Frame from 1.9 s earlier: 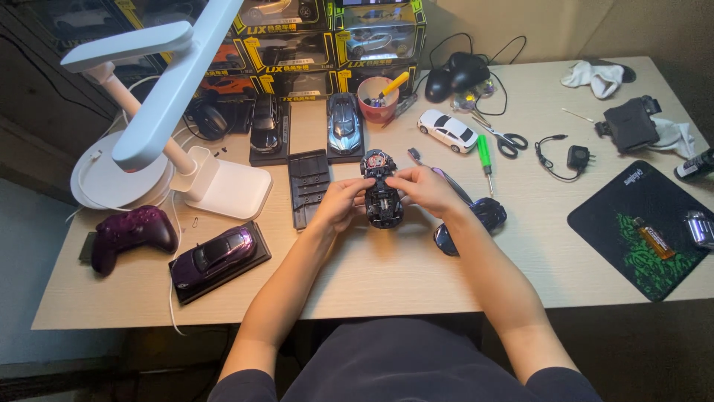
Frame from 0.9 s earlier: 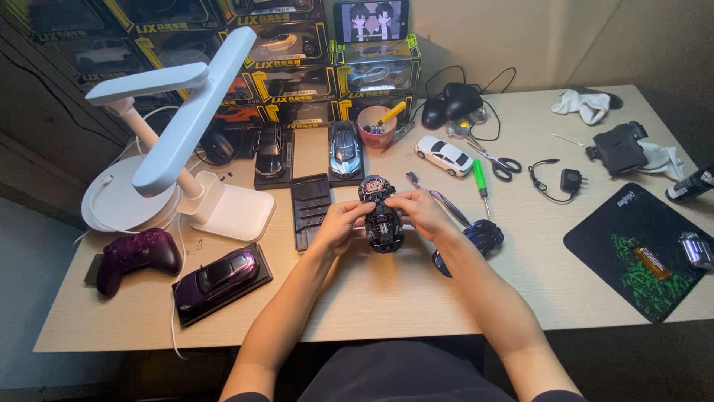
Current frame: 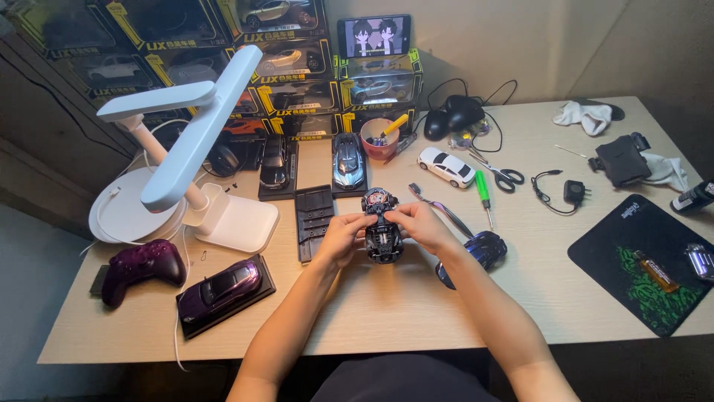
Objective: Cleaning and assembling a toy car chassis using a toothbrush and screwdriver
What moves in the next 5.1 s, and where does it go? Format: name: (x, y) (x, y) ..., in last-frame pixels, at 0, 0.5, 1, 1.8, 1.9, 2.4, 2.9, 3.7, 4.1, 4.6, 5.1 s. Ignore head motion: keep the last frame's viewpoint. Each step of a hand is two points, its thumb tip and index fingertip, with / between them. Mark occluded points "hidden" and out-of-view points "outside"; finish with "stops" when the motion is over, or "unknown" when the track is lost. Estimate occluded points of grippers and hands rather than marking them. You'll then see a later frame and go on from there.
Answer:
black toy car chassis: (382, 227) (381, 225) (380, 228) (367, 215) (369, 214) (367, 216) (368, 226) (372, 231) (373, 231) (373, 228) (378, 223)
blue toy car body shell: (475, 257) (475, 257) (475, 257) (465, 259) (465, 261) (450, 222) (380, 213) (382, 221) (383, 222) (379, 222) (379, 218)
left hand: (377, 218)/(376, 222) (375, 213)/(377, 219) (372, 218)/(374, 220) (357, 201)/(378, 204) (357, 201)/(380, 204) (336, 205)/(367, 200) (334, 210)/(371, 201) (351, 212)/(378, 202) (355, 215)/(378, 202) (366, 219)/(375, 204) (377, 221)/(372, 209)
right hand: (381, 216)/(384, 224) (383, 212)/(382, 223) (382, 215)/(386, 223) (485, 259)/(463, 233) (486, 269)/(458, 239) (447, 250)/(456, 212) (374, 219)/(386, 194) (375, 228)/(387, 202) (375, 227)/(389, 204) (386, 211)/(384, 199) (377, 213)/(383, 214)

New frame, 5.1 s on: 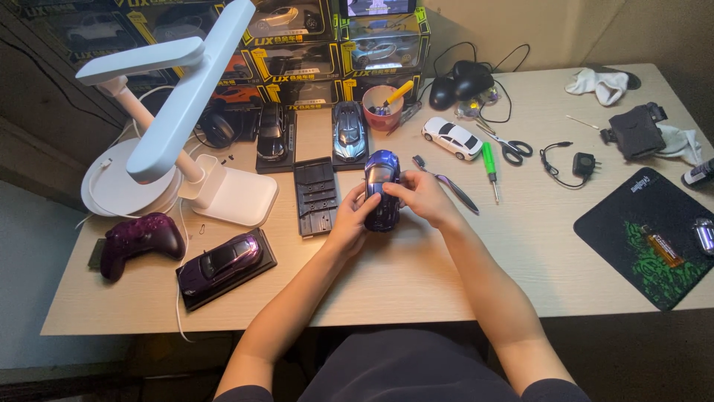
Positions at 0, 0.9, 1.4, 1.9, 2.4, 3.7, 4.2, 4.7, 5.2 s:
black toy car chassis: (380, 197) (343, 184) (336, 183) (348, 183) (363, 196) (360, 199) (382, 212) (391, 262) (332, 248)
left hand: (380, 195)/(375, 182) (323, 174)/(354, 177) (319, 175)/(350, 174) (335, 177)/(371, 178) (349, 184)/(382, 191) (359, 183)/(371, 190) (369, 197)/(399, 213) (378, 243)/(412, 276) (307, 233)/(355, 255)
right hand: (380, 186)/(387, 187) (344, 235)/(339, 195) (345, 228)/(339, 217) (346, 227)/(341, 194) (397, 175)/(395, 153) (465, 150)/(465, 149) (400, 171)/(397, 172) (326, 218)/(326, 217) (323, 217)/(330, 216)

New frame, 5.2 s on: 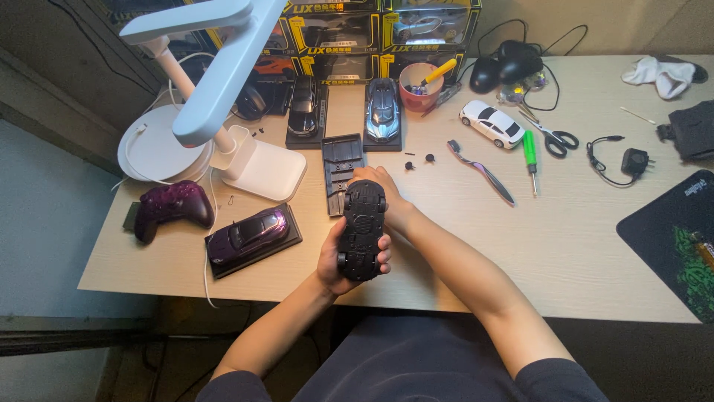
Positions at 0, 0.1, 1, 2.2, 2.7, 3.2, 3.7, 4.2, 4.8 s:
black toy car chassis: (361, 230) (362, 228) (388, 187) (386, 193) (401, 207) (416, 239) (411, 236) (406, 214) (403, 207)
left hand: (337, 213)/(384, 238) (337, 209)/(385, 235) (364, 171)/(405, 179) (365, 172)/(408, 184) (381, 185)/(422, 206) (394, 208)/(436, 252) (391, 206)/(429, 249) (385, 193)/(425, 217) (385, 188)/(419, 206)
right hand: (349, 197)/(356, 197) (354, 194)/(358, 196) (404, 173)/(402, 179) (401, 183)/(404, 181) (428, 157)/(421, 175) (350, 199)/(353, 197) (351, 201)/(355, 200) (420, 140)/(417, 138) (394, 195)/(392, 193)

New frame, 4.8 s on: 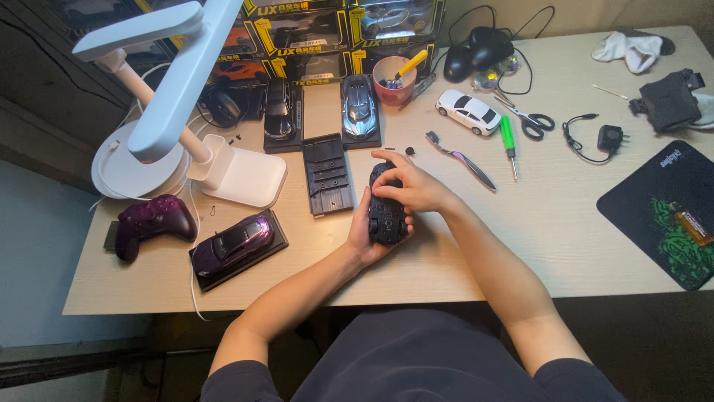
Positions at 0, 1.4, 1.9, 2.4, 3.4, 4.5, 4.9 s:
green-handled screwdriver: (509, 142) (508, 141) (540, 115) (437, 146) (416, 157) (430, 167) (425, 172)
right hand: (376, 192)/(374, 191) (511, 135)/(529, 133) (538, 126)/(546, 121) (437, 149)/(431, 137) (417, 161)/(421, 126) (439, 138)/(440, 140) (434, 150)/(441, 152)

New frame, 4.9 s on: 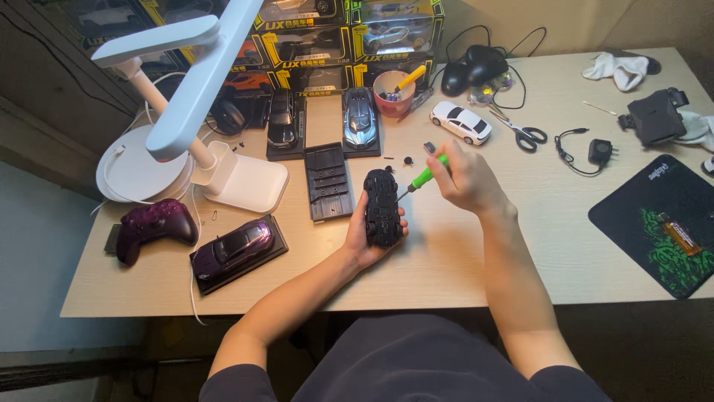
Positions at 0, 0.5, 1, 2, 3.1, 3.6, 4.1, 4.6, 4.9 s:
right hand: (431, 159)/(438, 160) (425, 161)/(453, 171) (437, 156)/(444, 165) (428, 160)/(446, 171) (431, 183)/(441, 174) (431, 177)/(440, 163) (432, 186)/(447, 164) (423, 185)/(436, 177) (409, 171)/(429, 169)

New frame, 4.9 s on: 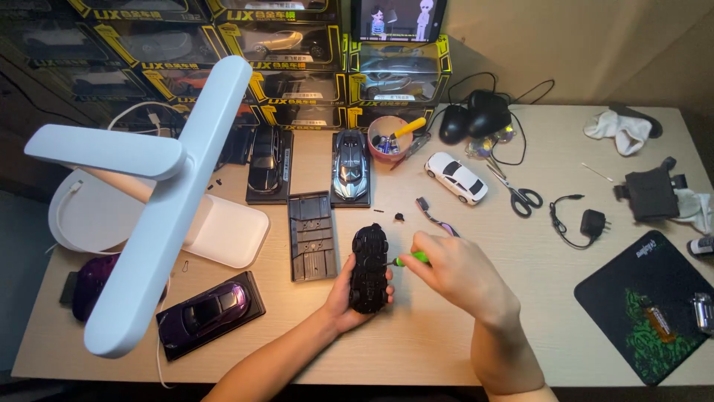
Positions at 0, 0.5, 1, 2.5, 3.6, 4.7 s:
black toy car chassis: (369, 269) (368, 253) (363, 251) stops
green-handled screwdriver: (409, 259) (401, 236) (399, 233) (396, 239) (400, 244) (400, 236)
left hand: (355, 254)/(386, 267) (349, 236)/(383, 249) (343, 233)/(379, 245) stops
right hand: (404, 260)/(424, 257) (401, 229)/(421, 226) (403, 238)/(410, 219) (393, 237)/(421, 234) (415, 248)/(417, 240) (399, 233)/(424, 232)

